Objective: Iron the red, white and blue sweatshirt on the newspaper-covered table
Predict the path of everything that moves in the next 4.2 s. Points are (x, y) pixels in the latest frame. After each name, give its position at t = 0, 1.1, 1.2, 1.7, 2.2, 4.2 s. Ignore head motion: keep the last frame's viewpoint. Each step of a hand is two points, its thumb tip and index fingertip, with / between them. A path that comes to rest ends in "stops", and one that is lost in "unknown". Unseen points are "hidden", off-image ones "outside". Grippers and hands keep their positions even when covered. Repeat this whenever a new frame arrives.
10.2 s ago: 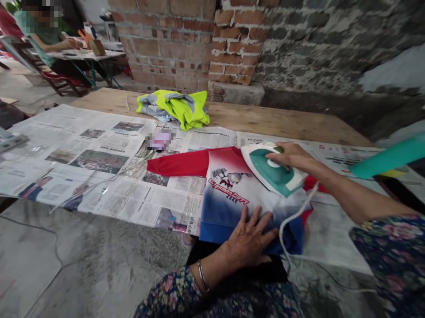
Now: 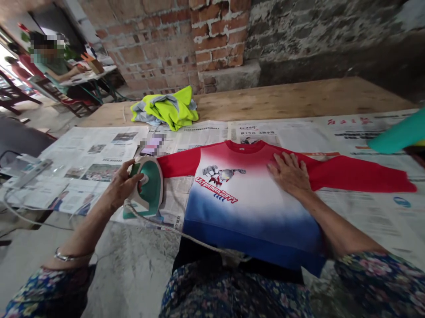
teal and white steam iron: (145, 187) (136, 194) (129, 197) (152, 180) hidden hidden
left hand: (144, 175)/(138, 161) (134, 183)/(123, 169) (129, 185)/(118, 170) (147, 170)/(141, 156) unknown

